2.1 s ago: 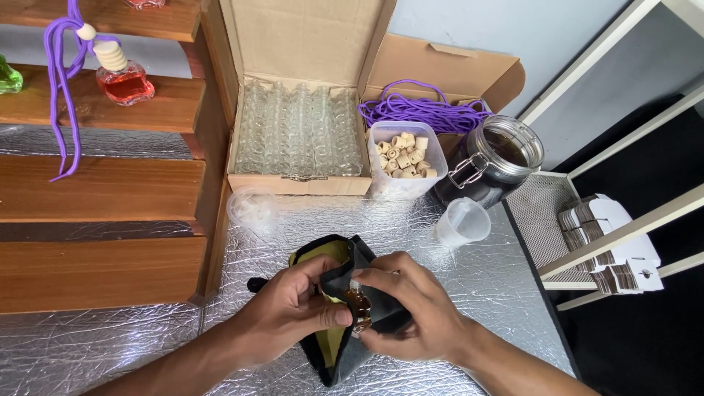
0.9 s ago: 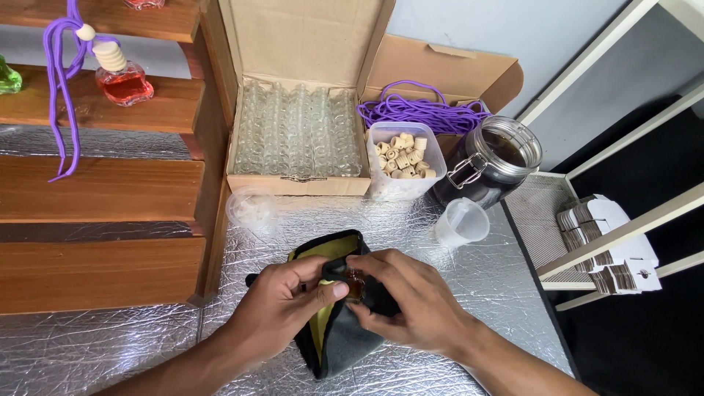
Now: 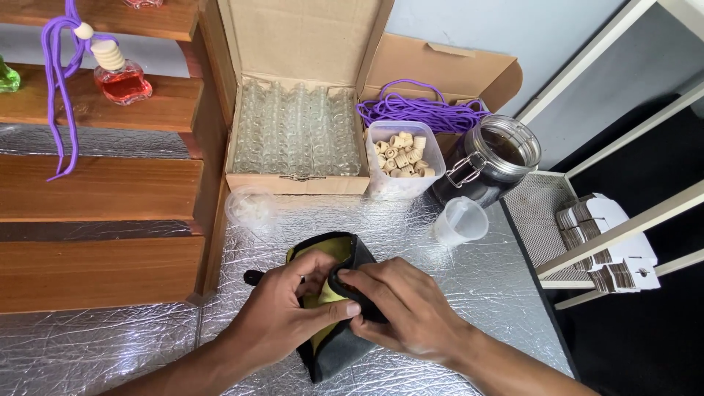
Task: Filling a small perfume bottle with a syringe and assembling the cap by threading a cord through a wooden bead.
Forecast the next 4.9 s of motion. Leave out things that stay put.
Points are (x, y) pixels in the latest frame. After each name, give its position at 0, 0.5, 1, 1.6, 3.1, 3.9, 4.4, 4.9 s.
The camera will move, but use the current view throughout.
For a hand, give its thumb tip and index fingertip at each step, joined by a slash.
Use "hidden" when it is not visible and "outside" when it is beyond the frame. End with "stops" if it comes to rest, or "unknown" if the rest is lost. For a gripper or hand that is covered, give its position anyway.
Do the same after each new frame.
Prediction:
left hand: (355, 309)/(350, 284) (355, 306)/(351, 286) (351, 301)/(362, 266) (355, 305)/(358, 294) (341, 289)/(356, 281) (361, 318)/(359, 296) (358, 309)/(352, 295) (344, 298)/(361, 267)
right hand: (346, 318)/(349, 277) (350, 309)/(357, 270) (352, 306)/(362, 265) (353, 307)/(362, 269) (351, 314)/(366, 268) (352, 322)/(355, 279) (352, 318)/(357, 275) (357, 317)/(365, 260)

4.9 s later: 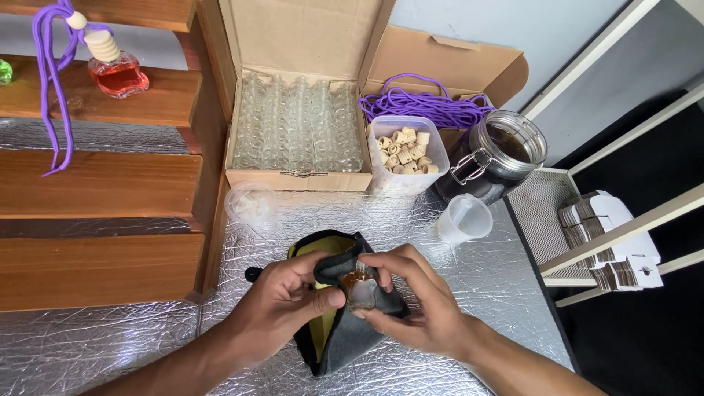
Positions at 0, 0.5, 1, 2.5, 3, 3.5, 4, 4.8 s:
small glass bottle of amber perfume: (360, 289) (357, 310) (357, 295) (351, 304) (346, 307) hidden hidden hidden
left hand: (344, 297)/(362, 265) (345, 335)/(365, 315) (347, 310)/(363, 291) (336, 310)/(359, 299) (341, 296)/(360, 300) (345, 310)/(360, 304) (346, 314)/(366, 300) (348, 313)/(359, 307)
right hand: (358, 316)/(366, 259) (361, 336)/(366, 278) (359, 321)/(367, 271) (354, 315)/(362, 286) (349, 312)/(355, 297) (349, 316)/(352, 299) (348, 315)/(353, 299) (348, 320)/(361, 303)

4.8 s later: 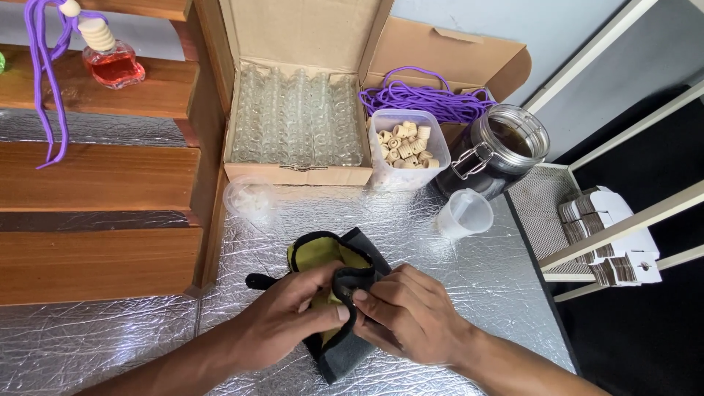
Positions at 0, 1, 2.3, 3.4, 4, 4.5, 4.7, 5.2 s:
small glass bottle of amber perfume: hidden (362, 284) (366, 280) (362, 282) (360, 294) (357, 304) (358, 300) (361, 290)
left hand: (348, 309)/(359, 303) (350, 307)/(371, 289) (353, 304)/(369, 288) (355, 311)/(366, 291) (350, 302)/(365, 287) (352, 315)/(354, 304) (353, 312)/(358, 295) (352, 301)/(366, 278)
right hand: (348, 316)/(361, 299) (360, 311)/(382, 269) (364, 312)/(378, 266) (362, 308)/(383, 261) (354, 318)/(362, 284) (354, 326)/(366, 282) (356, 320)/(367, 278) (359, 314)/(370, 265)

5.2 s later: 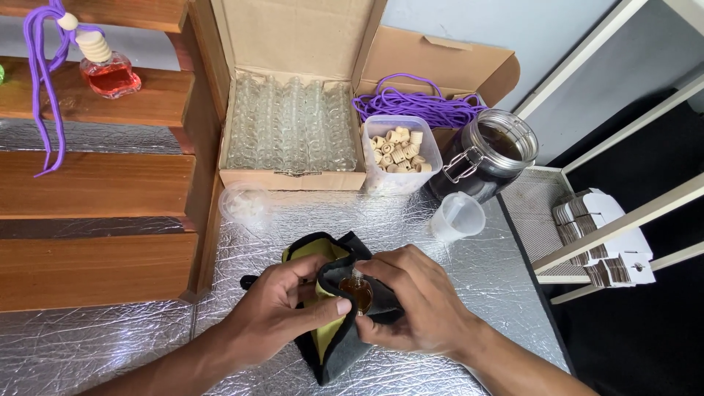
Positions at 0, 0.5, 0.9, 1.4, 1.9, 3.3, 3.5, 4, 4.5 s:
left hand: (346, 304)/(360, 281) (347, 310)/(361, 279) (348, 305)/(357, 289) (350, 301)/(355, 295) (350, 300)/(358, 296) (347, 317)/(357, 293) (355, 320)/(352, 300) (351, 320)/(351, 302) (358, 319)/(350, 306)
right hand: (354, 316)/(363, 268) (358, 317)/(365, 267) (356, 320)/(361, 272) (356, 324)/(358, 275) (355, 322)/(354, 279) (352, 327)/(356, 277) (357, 337)/(355, 279) (352, 333)/(355, 278) (357, 342)/(353, 282)

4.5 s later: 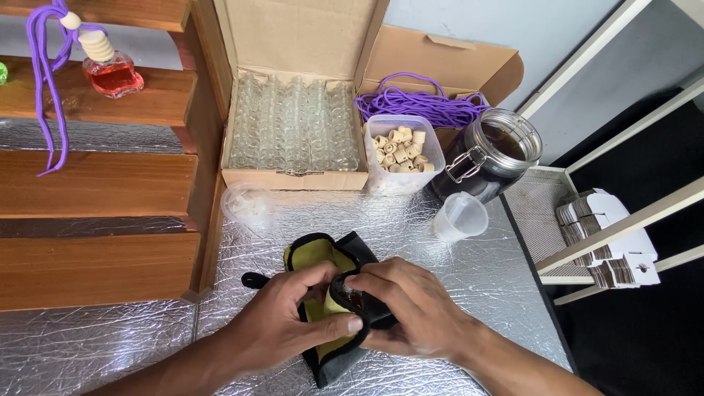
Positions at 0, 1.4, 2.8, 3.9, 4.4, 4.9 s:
left hand: (359, 320)/(351, 306) (358, 318)/(365, 295) (350, 329)/(353, 305) stops
right hand: (359, 342)/(355, 282) (358, 346)/(354, 284) (357, 331)/(354, 280) (359, 322)/(361, 276) (359, 318)/(358, 278) (357, 326)/(353, 279)

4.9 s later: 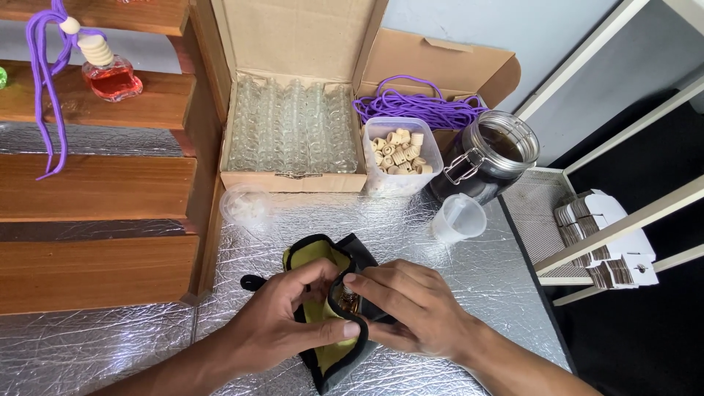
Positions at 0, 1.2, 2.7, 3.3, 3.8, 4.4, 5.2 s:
small glass bottle of amber perfume: (350, 300) (345, 305) (347, 307) (352, 307) (350, 320) (357, 305) (357, 301)
left hand: (354, 328)/(348, 305) (340, 316)/(359, 296) (339, 318)/(362, 299) (344, 328)/(358, 297) (349, 356)/(354, 310) (349, 320)/(358, 310) (352, 314)/(367, 292)
right hand: (356, 327)/(352, 280) (346, 325)/(347, 298) (349, 327)/(355, 304) (356, 321)/(361, 292) (353, 345)/(355, 290) (357, 332)/(355, 280) (357, 333)/(360, 282)

